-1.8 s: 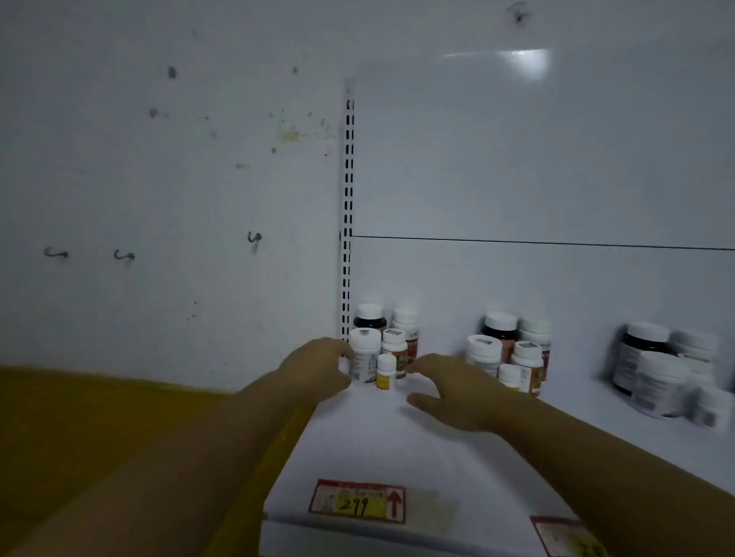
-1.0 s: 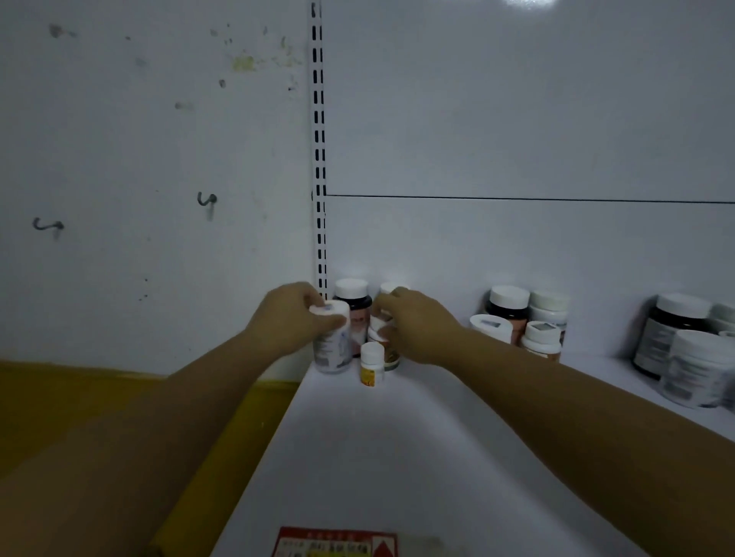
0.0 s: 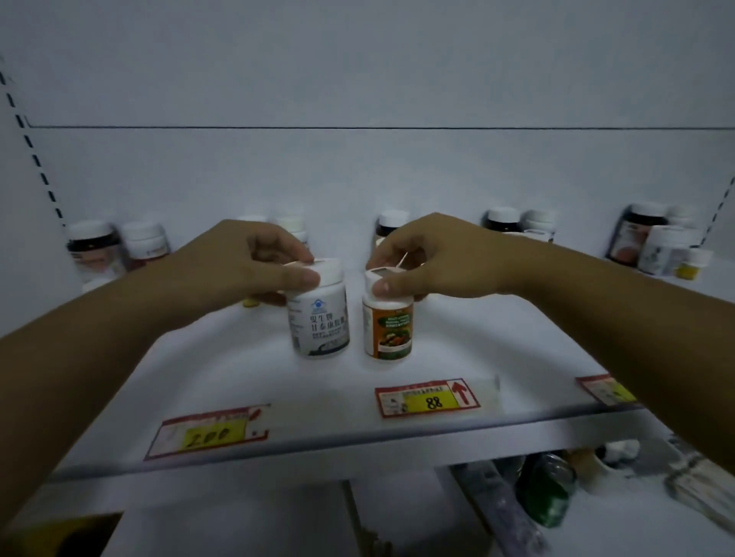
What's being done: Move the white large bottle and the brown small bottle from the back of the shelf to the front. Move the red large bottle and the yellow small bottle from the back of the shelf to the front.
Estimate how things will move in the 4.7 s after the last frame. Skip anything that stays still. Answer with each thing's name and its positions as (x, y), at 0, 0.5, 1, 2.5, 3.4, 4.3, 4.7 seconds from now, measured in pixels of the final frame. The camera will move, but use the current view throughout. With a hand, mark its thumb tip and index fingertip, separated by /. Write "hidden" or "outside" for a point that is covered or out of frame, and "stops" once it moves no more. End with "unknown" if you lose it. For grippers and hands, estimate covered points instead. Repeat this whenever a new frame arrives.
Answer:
large white bottle with blue logo: (318, 308) (325, 303) (484, 248) hidden hidden hidden hidden
small bottle with orange-brown and green label: (388, 315) (384, 343) stops
tiny white bottle with yellow label: (101, 300) (101, 300) (101, 300) (101, 300) (95, 296) (32, 321) (41, 234)
large white bottle with red label: (147, 245) (147, 245) (147, 245) (147, 245) (151, 259) (180, 348) (190, 358)
left hand: (313, 278)/(319, 261) (321, 271)/(320, 260) (512, 213)/(485, 198) (45, 270)/(54, 261) (108, 292)/(107, 276) (42, 316)/(92, 289) (41, 203)/(74, 209)
right hand: (370, 279)/(363, 271) (366, 325)/(358, 303) (490, 242)/(470, 194) (152, 263)/(150, 244) (127, 246)/(141, 225) (100, 324)/(136, 298) (43, 237)/(53, 208)

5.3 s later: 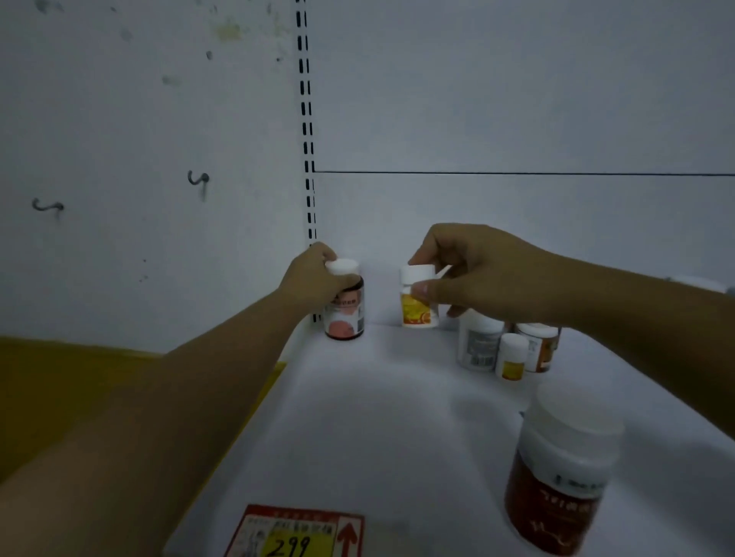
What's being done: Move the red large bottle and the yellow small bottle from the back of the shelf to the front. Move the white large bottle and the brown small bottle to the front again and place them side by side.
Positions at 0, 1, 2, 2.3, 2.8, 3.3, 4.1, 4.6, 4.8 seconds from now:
tiny white bottle with yellow label: (419, 296) (488, 293) outside outside outside stops
large dark bottle with pink label: (343, 300) (284, 447) stops
large white bottle with blue logo: (480, 341) (480, 341) hidden hidden hidden hidden (492, 334) (507, 292) (640, 269)
small bottle with orange-brown and green label: (537, 346) (537, 346) (537, 346) (537, 346) (537, 346) (537, 346) (540, 340) (583, 324) (717, 305)
left hand: (360, 277)/(336, 263) (436, 272)/(406, 245) outside outside outside outside (498, 316)/(477, 296) (506, 271)/(493, 254) (591, 246)/(634, 216)
right hand: (407, 289)/(410, 275) (484, 278)/(457, 247) outside outside outside outside (554, 327)/(520, 300) (586, 302)/(573, 285) (715, 259)/(684, 258)

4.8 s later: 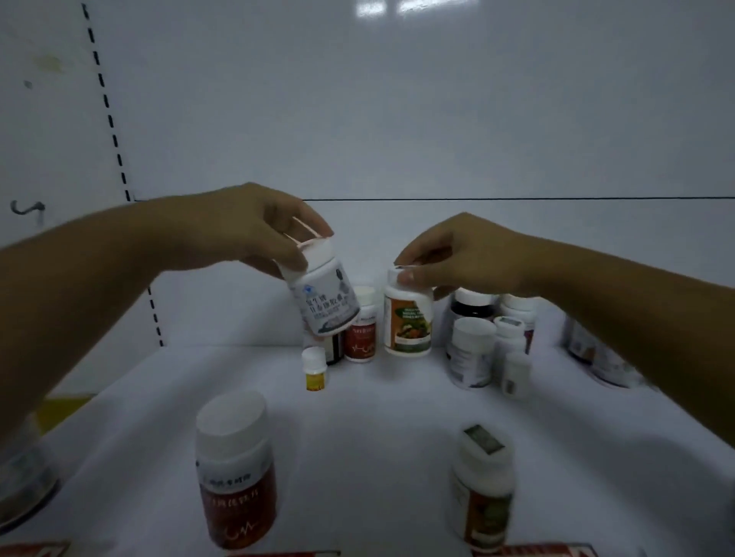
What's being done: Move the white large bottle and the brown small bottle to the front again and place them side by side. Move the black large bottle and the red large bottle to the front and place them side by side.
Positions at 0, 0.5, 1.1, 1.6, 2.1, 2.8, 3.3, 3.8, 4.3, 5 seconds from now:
large white bottle with blue logo: (320, 287) (401, 335) (591, 347) outside outside stops
small bottle with orange-brown and green label: (409, 311) (556, 385) (550, 479) stops
large dark bottle with pink label: (328, 347) (328, 347) (328, 347) (328, 347) (328, 347) (328, 347) (320, 324) (256, 299) (84, 398) (81, 466)
large white bottle with red label: (361, 326) (361, 326) (361, 326) (361, 326) (361, 326) (361, 326) (361, 324) (326, 285) (59, 330) (256, 312)
left hand: (304, 268)/(331, 241) (363, 319)/(429, 282) (583, 320)/(613, 285) outside outside (296, 319)/(306, 300) (331, 306)/(333, 282) (261, 261)/(267, 252) (63, 346)/(92, 327) (53, 379)/(133, 336)
right hand: (395, 274)/(391, 273) (552, 347)/(533, 331) (621, 438)/(543, 347) outside outside (363, 319)/(354, 302) (356, 299)/(356, 286) (302, 254)/(311, 247) (21, 253)/(61, 257) (209, 236)/(256, 239)

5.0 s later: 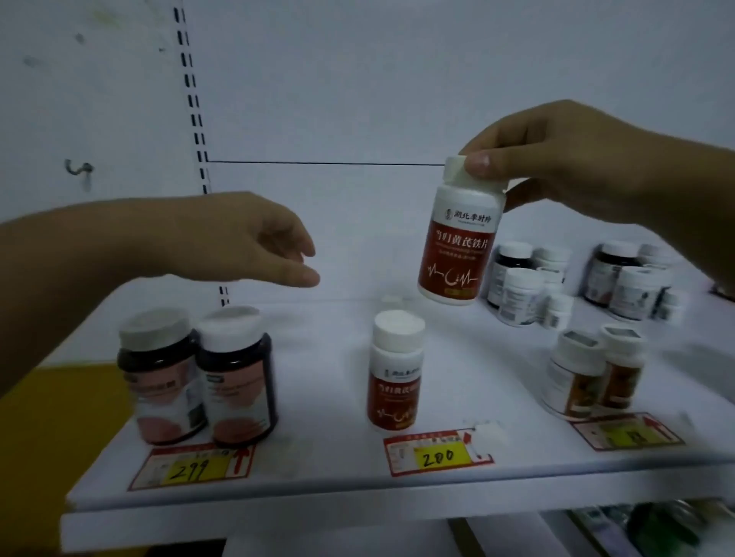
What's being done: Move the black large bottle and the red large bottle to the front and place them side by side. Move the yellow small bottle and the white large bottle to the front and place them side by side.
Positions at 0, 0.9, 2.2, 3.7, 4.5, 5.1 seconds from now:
large white bottle with red label: (461, 231) (453, 358) stops
tiny white bottle with yellow label: hidden (392, 314) (557, 237) outside outside hidden
large white bottle with blue logo: (521, 296) (521, 296) (599, 264) (713, 322) stops
left hand: (315, 281)/(315, 264) (392, 316)/(395, 301) (547, 237)/(571, 216) outside outside (697, 231)/(684, 221)
right hand: (478, 163)/(449, 177) (497, 243)/(485, 243) (606, 252)/(575, 231) outside outside outside

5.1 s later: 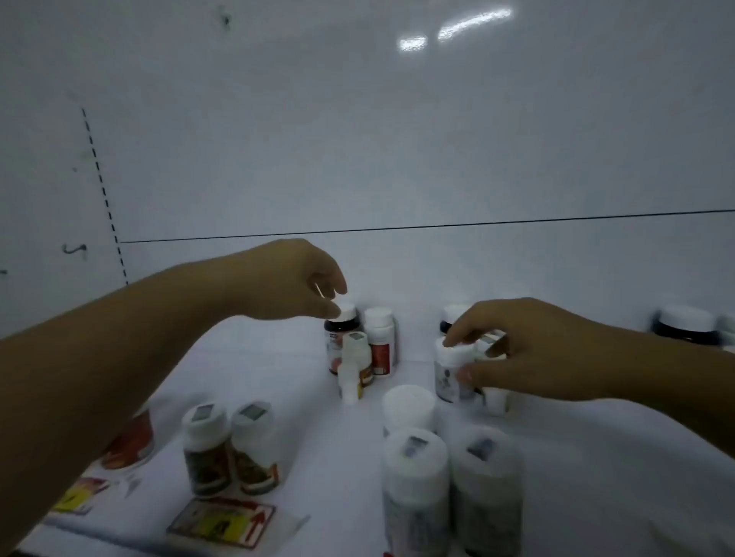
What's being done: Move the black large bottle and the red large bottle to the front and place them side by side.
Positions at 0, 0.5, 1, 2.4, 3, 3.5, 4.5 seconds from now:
large dark bottle with pink label: (340, 335) (341, 339) (307, 300) (29, 307) (44, 353) hidden hidden
large white bottle with red label: (380, 341) (377, 340) (380, 295) (20, 304) (50, 334) (111, 344) (125, 363)
left hand: (341, 309)/(347, 296) (344, 319)/(349, 298) (308, 274)/(309, 264) (14, 277)/(22, 265) (23, 353)/(48, 340) (107, 326)/(144, 299) (131, 309)/(152, 303)
right hand: (449, 372)/(435, 345) (371, 322)/(378, 303) (365, 264)/(379, 258) (21, 275)/(15, 266) (53, 303)/(47, 289) (110, 319)/(104, 304) (179, 309)/(189, 312)

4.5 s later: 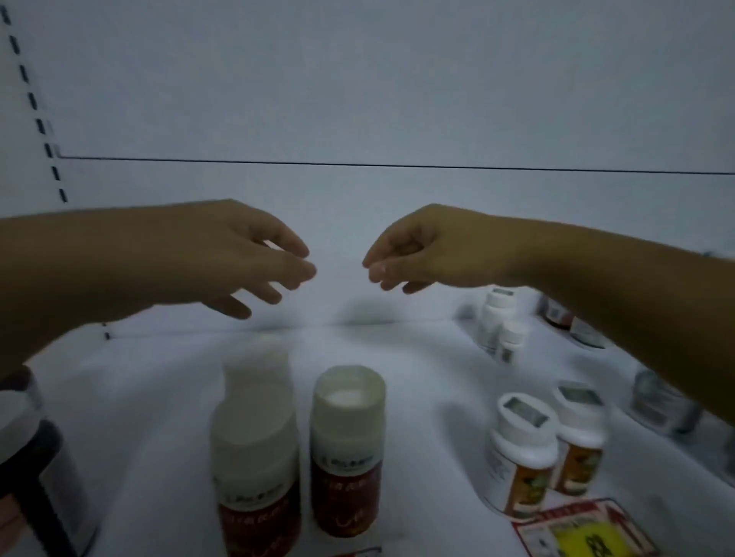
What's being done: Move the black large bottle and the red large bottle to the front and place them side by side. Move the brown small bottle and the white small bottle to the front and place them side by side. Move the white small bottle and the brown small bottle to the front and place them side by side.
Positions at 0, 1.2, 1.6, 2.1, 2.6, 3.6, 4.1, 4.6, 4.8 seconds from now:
small bottle with orange-brown and green label: (497, 316) (531, 312) (502, 363) (495, 385) hidden hidden hidden hidden hidden
tiny white bottle with yellow label: (511, 343) (491, 307) (433, 310) (501, 296) outside outside stops
large white bottle with blue logo: (594, 325) (594, 325) (594, 325) (594, 325) (594, 325) (594, 325) (592, 317) (645, 299) (675, 306)
tiny white bottle with yellow label: (644, 330) (644, 330) (644, 330) (644, 330) (644, 330) (646, 330) (646, 330) (703, 292) outside
left hand: (315, 273)/(315, 262) (506, 288)/(476, 304) (443, 292)/(424, 298) (535, 257)/(479, 284) outside outside (637, 307)/(591, 288) (703, 255)/(631, 270) (734, 256)/(662, 276)
right hand: (367, 270)/(362, 274) (513, 284)/(496, 278) (475, 342)/(468, 327) (509, 288)/(491, 274) outside outside (653, 309)/(631, 294) (710, 270)/(698, 268) outside

